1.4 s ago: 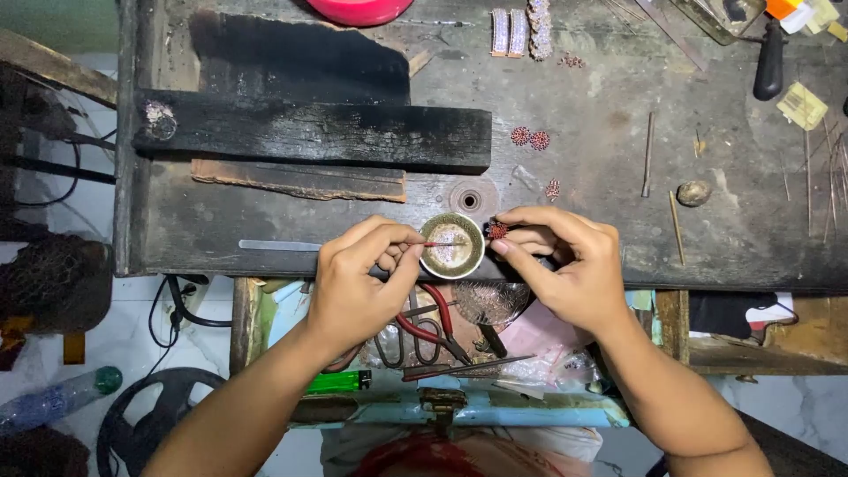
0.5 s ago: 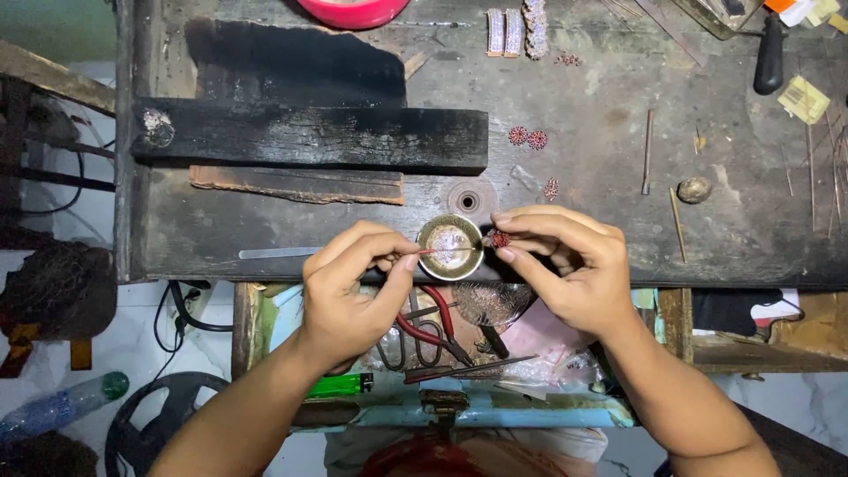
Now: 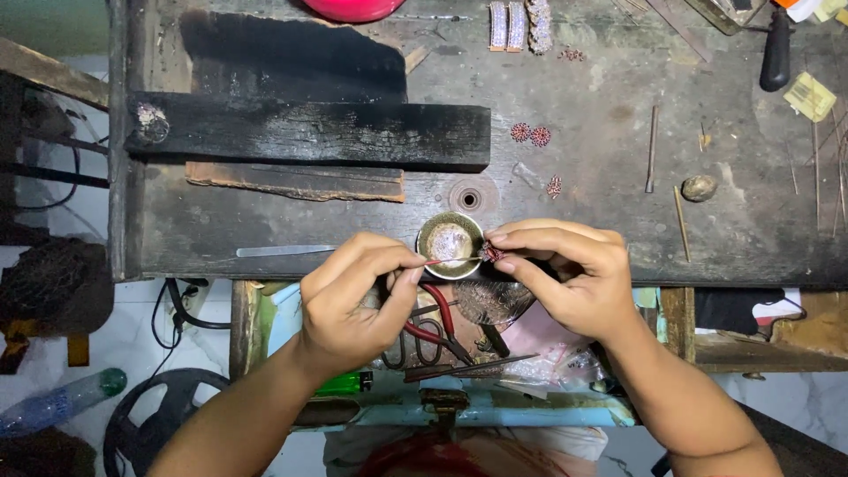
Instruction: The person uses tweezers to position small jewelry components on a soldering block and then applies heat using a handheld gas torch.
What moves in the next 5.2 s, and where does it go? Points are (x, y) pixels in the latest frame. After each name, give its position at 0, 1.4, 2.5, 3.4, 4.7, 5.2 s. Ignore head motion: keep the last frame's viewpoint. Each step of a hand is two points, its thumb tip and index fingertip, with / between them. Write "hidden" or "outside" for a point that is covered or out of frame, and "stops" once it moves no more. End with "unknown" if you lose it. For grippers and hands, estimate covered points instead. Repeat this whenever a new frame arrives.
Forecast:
red beaded jewelry piece: (492, 252) (484, 259) (485, 256) (497, 232) (491, 243) (488, 252)
left hand: (415, 260)/(422, 266) (417, 267)/(430, 272) (417, 271)/(433, 286) (409, 251)/(416, 251) (414, 254)/(423, 257) (419, 256)/(429, 260)
right hand: (496, 254)/(498, 244) (490, 261)/(491, 254) (490, 263)/(497, 252) (501, 242)/(516, 227) (493, 255)/(508, 239) (489, 261)/(503, 248)

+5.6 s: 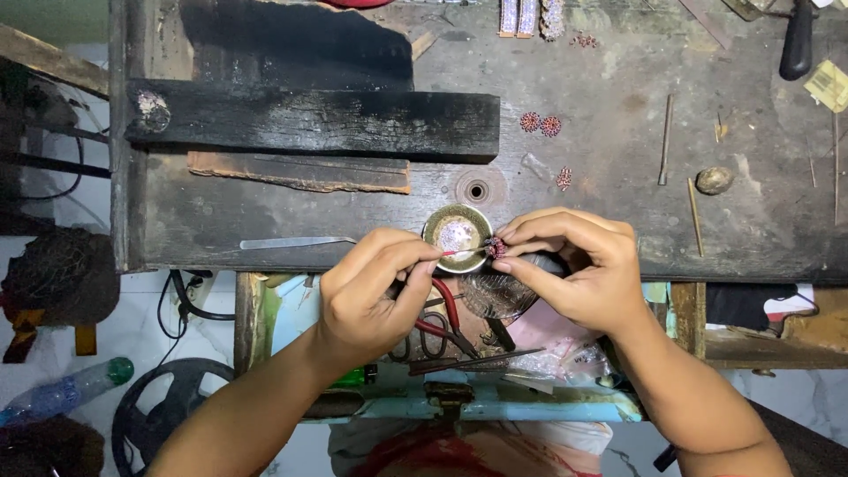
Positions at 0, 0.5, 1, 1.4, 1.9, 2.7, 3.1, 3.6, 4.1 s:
thin red-handled pick: (461, 250) (461, 253) (461, 253) (461, 253) (461, 253) (456, 251) (448, 239) stops
red beaded jewelry piece: (496, 246) (494, 246) (493, 246) (494, 247) (495, 248) (495, 247) (504, 230) (511, 222) (509, 222)
left hand: (431, 252)/(439, 255) (433, 253)/(443, 256) (430, 253)/(440, 257) (429, 255)/(439, 258) (429, 255)/(439, 258) (421, 254)/(433, 259) (419, 241)/(426, 241) stops
right hand: (497, 257)/(511, 244) (496, 254)/(510, 243) (498, 256)/(510, 244) (498, 259)/(510, 245) (499, 258)/(510, 244) (499, 258)/(511, 244) (516, 237)/(524, 223) (514, 234)/(523, 215) (512, 234)/(522, 215)

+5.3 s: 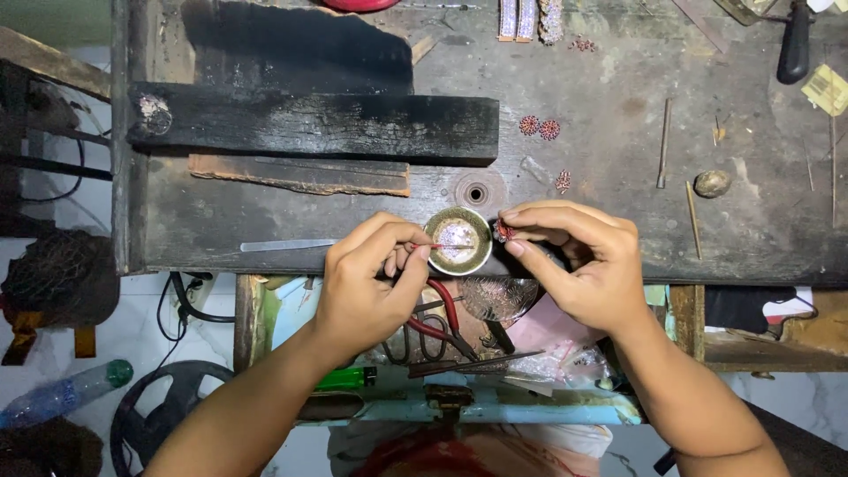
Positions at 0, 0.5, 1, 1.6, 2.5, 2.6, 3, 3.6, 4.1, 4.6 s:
thin red-handled pick: (449, 246) (453, 252) (456, 256) (458, 257) (461, 259) (461, 260) (462, 259) (444, 241) (441, 239) (459, 254)
red beaded jewelry piece: (504, 231) (493, 243) (489, 250) (488, 250) (489, 249) (490, 249) (491, 248) (502, 236) (500, 234) (496, 244)
left hand: (421, 246)/(430, 246) (419, 253)/(427, 256) (428, 255)/(436, 258) (427, 255)/(436, 261) (428, 261)/(443, 266) (427, 262)/(443, 268) (428, 261)/(442, 269) (415, 243)/(420, 244) (413, 242)/(420, 242) (425, 255)/(435, 259)
right hand: (508, 237)/(512, 222) (501, 248)/(504, 236) (495, 256)/(497, 243) (494, 257)/(497, 245) (495, 258)/(498, 245) (493, 256)/(499, 244) (495, 256)/(500, 244) (500, 244)/(509, 233) (503, 242)/(511, 233) (498, 250)/(508, 242)

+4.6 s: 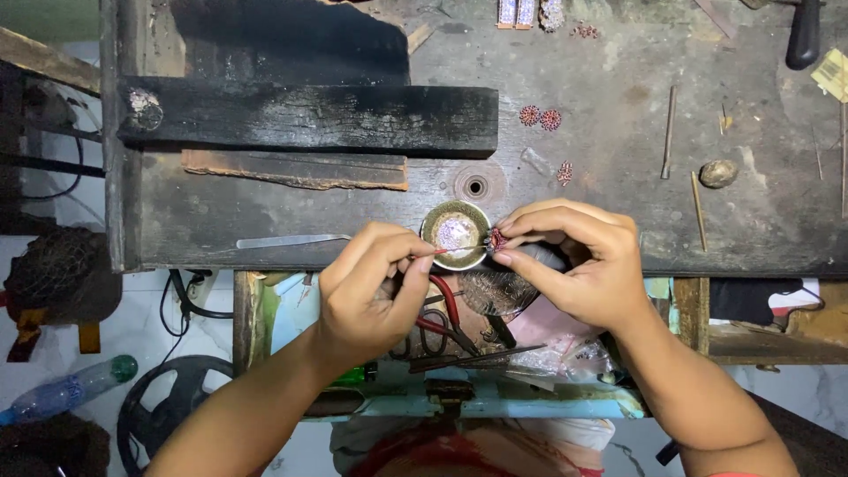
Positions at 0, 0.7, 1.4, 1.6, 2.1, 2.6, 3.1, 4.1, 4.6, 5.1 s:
thin red-handled pick: (457, 249) (459, 250) (457, 253) (455, 253) (459, 254) (458, 254) (460, 254) (459, 252) (444, 239) (445, 232)
left hand: (423, 251)/(433, 255) (430, 251)/(438, 254) (426, 257)/(433, 260) (420, 259)/(431, 262) (427, 258)/(437, 261) (427, 261)/(439, 261) (428, 259)/(438, 262) (428, 258)/(439, 261) (418, 239)/(424, 244) (419, 233)/(425, 236)

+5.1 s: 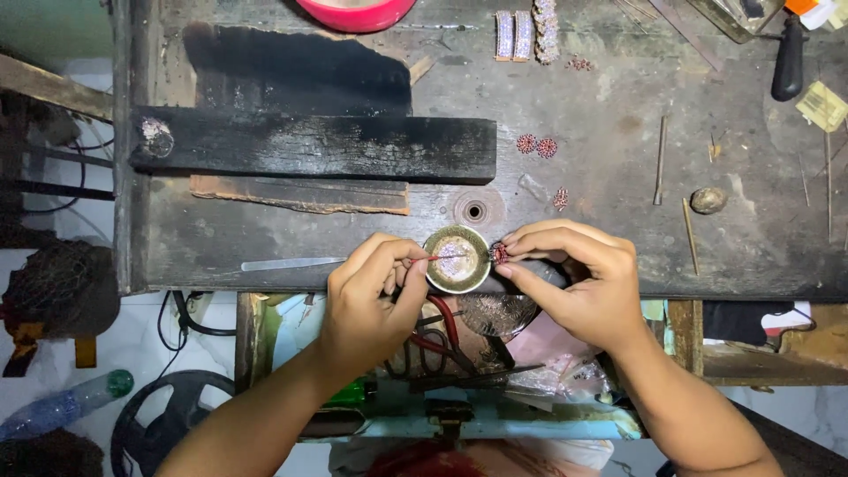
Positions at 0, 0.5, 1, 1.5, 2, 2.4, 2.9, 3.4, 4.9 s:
thin red-handled pick: (445, 257) (453, 265) (465, 274) (467, 276) (465, 277) (465, 277) (447, 260) (448, 258) (451, 268)
red beaded jewelry piece: (498, 252) (501, 262) (497, 271) (497, 271) (496, 272) (496, 272) (500, 265) (510, 252) (505, 263)
left hand: (420, 258)/(426, 261) (422, 266)/(429, 267) (433, 281)/(445, 280) (435, 283)/(446, 284) (434, 282)/(445, 283) (434, 283)/(445, 284) (416, 259)/(422, 262) (419, 260)/(426, 261) (421, 268)/(428, 271)
right hand: (498, 260)/(510, 256) (503, 270)/(514, 262) (498, 276)/(510, 272) (498, 276)/(509, 272) (496, 278)/(507, 274) (497, 277)/(508, 273) (505, 269)/(511, 260) (512, 259)/(520, 246) (506, 269)/(513, 255)

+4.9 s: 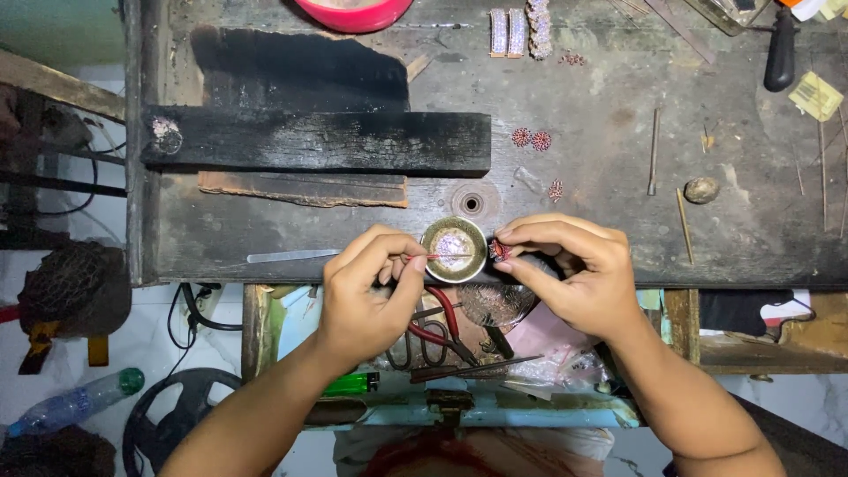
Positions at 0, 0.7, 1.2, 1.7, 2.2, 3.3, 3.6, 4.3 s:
left hand: (418, 256)/(424, 258) (419, 269)/(427, 271) (426, 270)/(434, 269) (428, 269)/(436, 269) (426, 271)/(436, 274) (414, 251)/(421, 251) (416, 254)/(423, 256) (427, 270)/(435, 272)

